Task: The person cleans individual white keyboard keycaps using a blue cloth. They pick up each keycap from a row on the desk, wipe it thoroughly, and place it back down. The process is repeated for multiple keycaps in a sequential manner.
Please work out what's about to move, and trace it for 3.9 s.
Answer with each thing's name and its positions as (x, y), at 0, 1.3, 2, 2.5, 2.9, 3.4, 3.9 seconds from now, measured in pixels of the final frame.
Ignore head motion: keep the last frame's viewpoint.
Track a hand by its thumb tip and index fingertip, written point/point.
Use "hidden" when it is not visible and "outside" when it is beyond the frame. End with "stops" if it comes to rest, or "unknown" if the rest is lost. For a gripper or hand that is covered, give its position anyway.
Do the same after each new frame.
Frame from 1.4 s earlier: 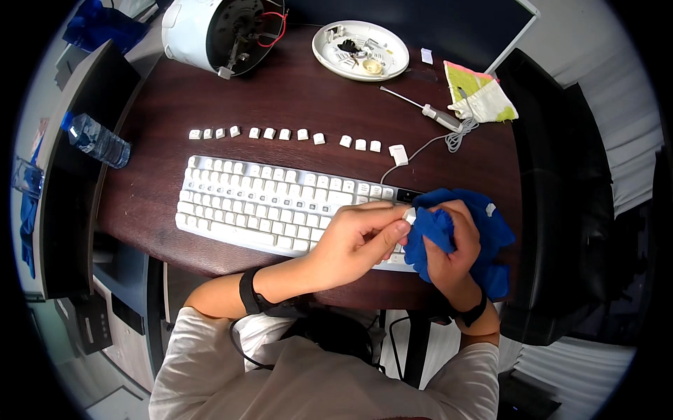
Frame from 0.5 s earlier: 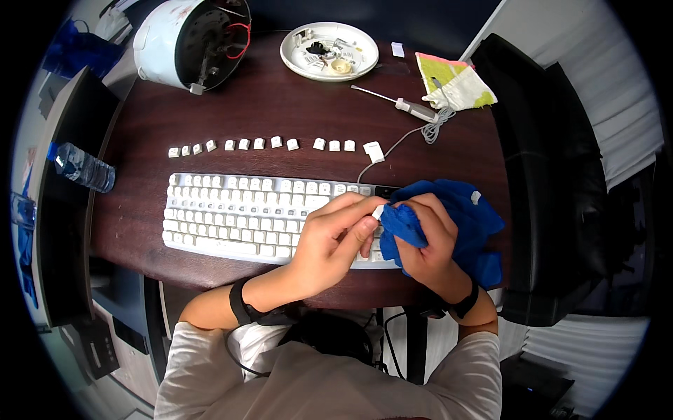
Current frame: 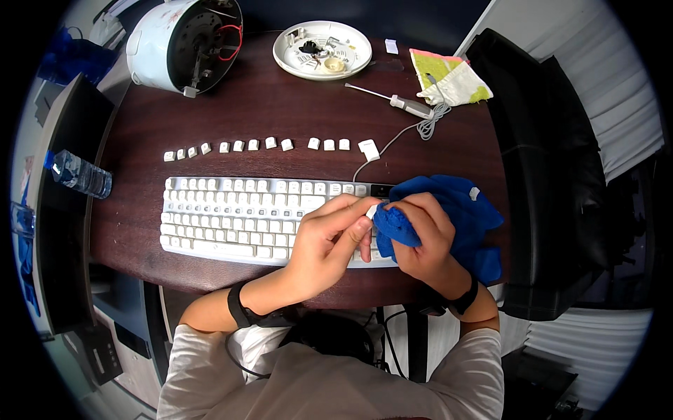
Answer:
white keycap: (372, 212) (386, 232) (376, 213) (374, 208) (317, 136) (307, 138) (298, 140)
left hand: (366, 222)/(384, 205) (373, 237)/(388, 216) (363, 222)/(377, 198) (371, 223)/(378, 200) (315, 143)/(308, 134) (298, 123)/(279, 124) (285, 113)/(276, 110)
right hand: (387, 223)/(389, 205) (395, 225)/(373, 212) (411, 210)/(391, 207) (385, 223)/(396, 202) (408, 197)/(416, 181) stops

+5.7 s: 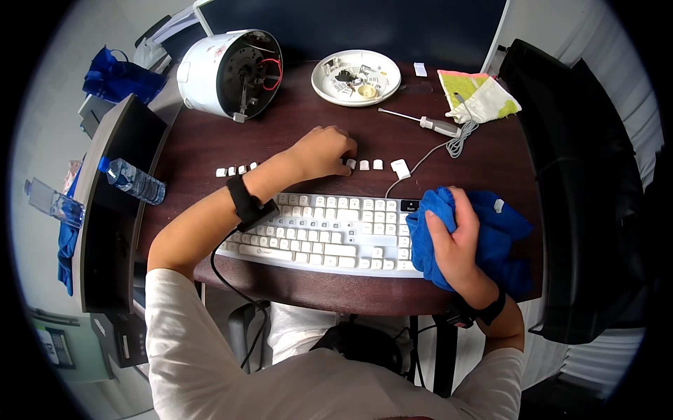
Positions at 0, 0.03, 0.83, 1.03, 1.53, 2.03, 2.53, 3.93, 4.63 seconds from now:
blue cloth: (467, 237) (467, 237) (464, 235) (462, 234) (456, 232) stops
white keycap: (350, 164) (349, 164) (406, 221) (405, 217) (398, 226) (396, 231) (390, 221) (384, 214) (398, 235)
left hand: (344, 168)/(345, 158) (346, 169)/(346, 159) (404, 230)/(409, 214) (407, 228)/(412, 213) (400, 234)/(409, 224) (402, 240)/(409, 232) (396, 233)/(399, 215) (391, 224)/(396, 212) (402, 244)/(408, 232)
right hand: (425, 211)/(432, 197) (425, 211)/(433, 197) (418, 220)/(431, 203) (417, 222)/(430, 205) (410, 230)/(423, 215) (408, 232)/(422, 218) (414, 229)/(425, 213) (415, 228)/(428, 212) (411, 229)/(419, 213)

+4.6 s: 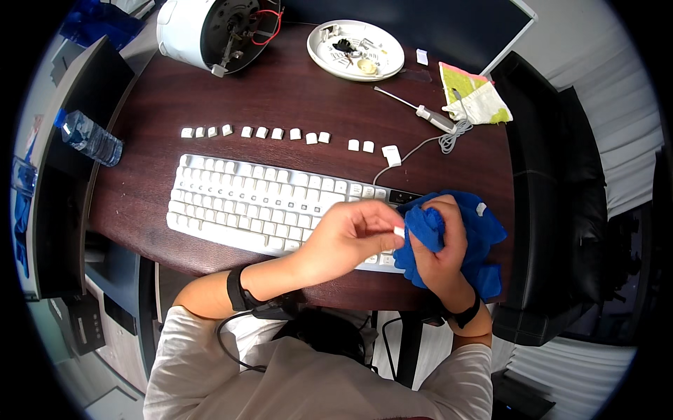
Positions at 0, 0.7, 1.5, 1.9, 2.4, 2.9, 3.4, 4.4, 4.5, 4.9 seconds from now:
white keycap: (400, 232) (399, 226) (396, 218) (400, 227) (395, 221) (391, 209) (398, 222) (410, 242) (400, 222) (398, 225)
left hand: (396, 240)/(405, 228) (398, 236)/(403, 225) (394, 234)/(404, 212) (397, 240)/(404, 222) (395, 229)/(398, 221) (389, 218)/(393, 203) (396, 228)/(403, 218) (401, 245)/(413, 234) (396, 231)/(406, 219) (396, 232)/(400, 220)
right hand: (407, 225)/(420, 210) (405, 227)/(423, 214) (413, 221)/(433, 205) (408, 223)/(429, 207) (399, 227)/(418, 213) (409, 222)/(429, 208) (405, 222)/(423, 210) (423, 215)/(444, 198) (426, 217)/(447, 200) (403, 226)/(424, 210)

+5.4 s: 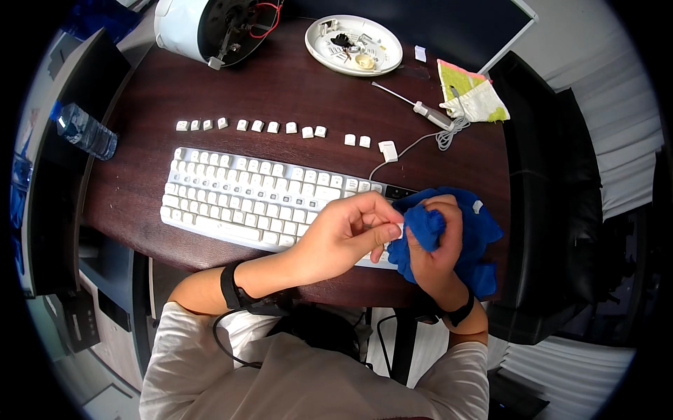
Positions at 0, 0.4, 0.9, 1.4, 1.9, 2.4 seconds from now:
left hand: (398, 233)/(398, 228) (393, 229)/(397, 220) (393, 236)/(400, 214) (391, 238)/(395, 226) (390, 237)/(396, 221) (395, 242)/(398, 229)

